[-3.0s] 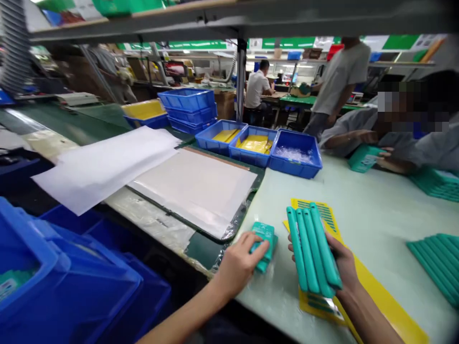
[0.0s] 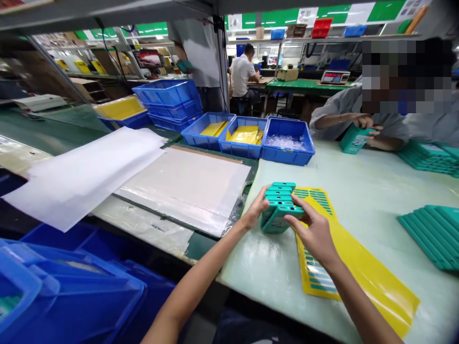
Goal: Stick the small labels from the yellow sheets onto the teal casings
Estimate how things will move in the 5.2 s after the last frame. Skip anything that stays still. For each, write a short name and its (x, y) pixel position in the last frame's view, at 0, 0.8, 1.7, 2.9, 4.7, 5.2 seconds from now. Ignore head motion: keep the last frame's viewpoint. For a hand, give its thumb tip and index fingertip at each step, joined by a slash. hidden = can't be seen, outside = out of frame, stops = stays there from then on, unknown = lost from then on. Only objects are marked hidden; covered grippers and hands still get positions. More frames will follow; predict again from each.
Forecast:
left hand: (279, 207)/(278, 188) (276, 191)/(277, 186) (298, 240)/(274, 193) (285, 195)/(280, 189) unknown
right hand: (282, 215)/(287, 198) (269, 235)/(271, 227) (282, 193)/(292, 207) (282, 232)/(297, 203) unknown

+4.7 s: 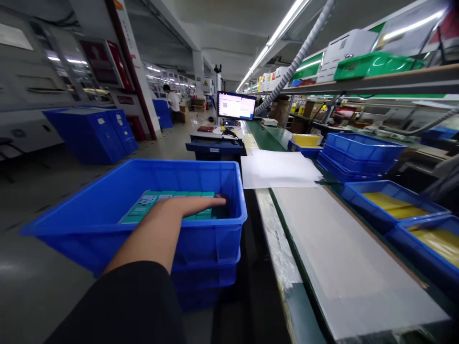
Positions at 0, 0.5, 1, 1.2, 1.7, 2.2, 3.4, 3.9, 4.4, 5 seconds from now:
single teal casing: hidden (224, 173) (397, 308) outside hidden hidden hidden hidden hidden hidden

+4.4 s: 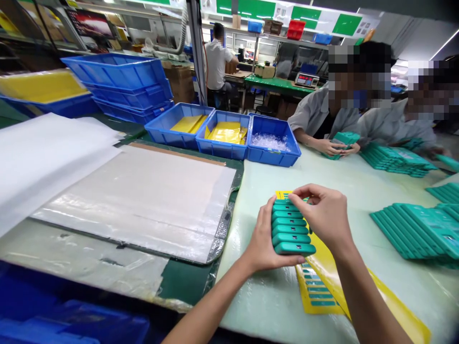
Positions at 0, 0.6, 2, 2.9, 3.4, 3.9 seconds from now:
right hand: (291, 195)/(290, 199) (292, 195)/(291, 199) (289, 203)/(291, 202) (305, 223)/(301, 221) (303, 224)/(300, 224) (319, 205)/(317, 196)

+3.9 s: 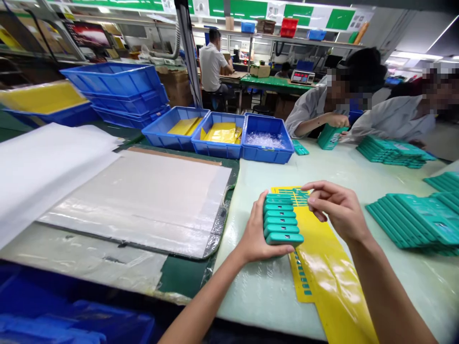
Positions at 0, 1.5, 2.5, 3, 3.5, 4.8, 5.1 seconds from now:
empty yellow backing sheet: (331, 277) (331, 277) (225, 119) (223, 132) stops
yellow sheet of teal labels: (299, 247) (299, 247) (299, 247) (299, 247) (308, 232) stops
right hand: (306, 197)/(305, 189) (320, 215)/(331, 216) (219, 95)/(223, 98) (273, 153)/(273, 152) (353, 288)/(350, 287) (350, 259)/(345, 258) (350, 263)/(351, 264)

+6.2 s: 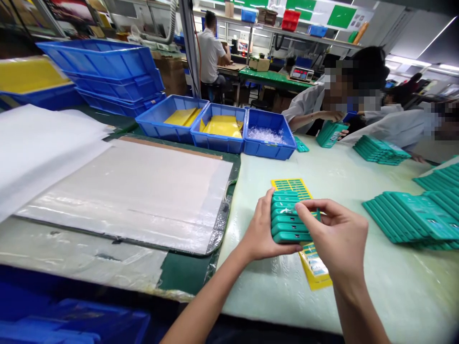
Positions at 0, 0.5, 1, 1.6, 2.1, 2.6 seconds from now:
right hand: (296, 203)/(298, 206) (299, 200)/(304, 188) (313, 201)/(313, 192) (294, 211)/(304, 204) (295, 213)/(302, 202) (309, 205)/(309, 210)

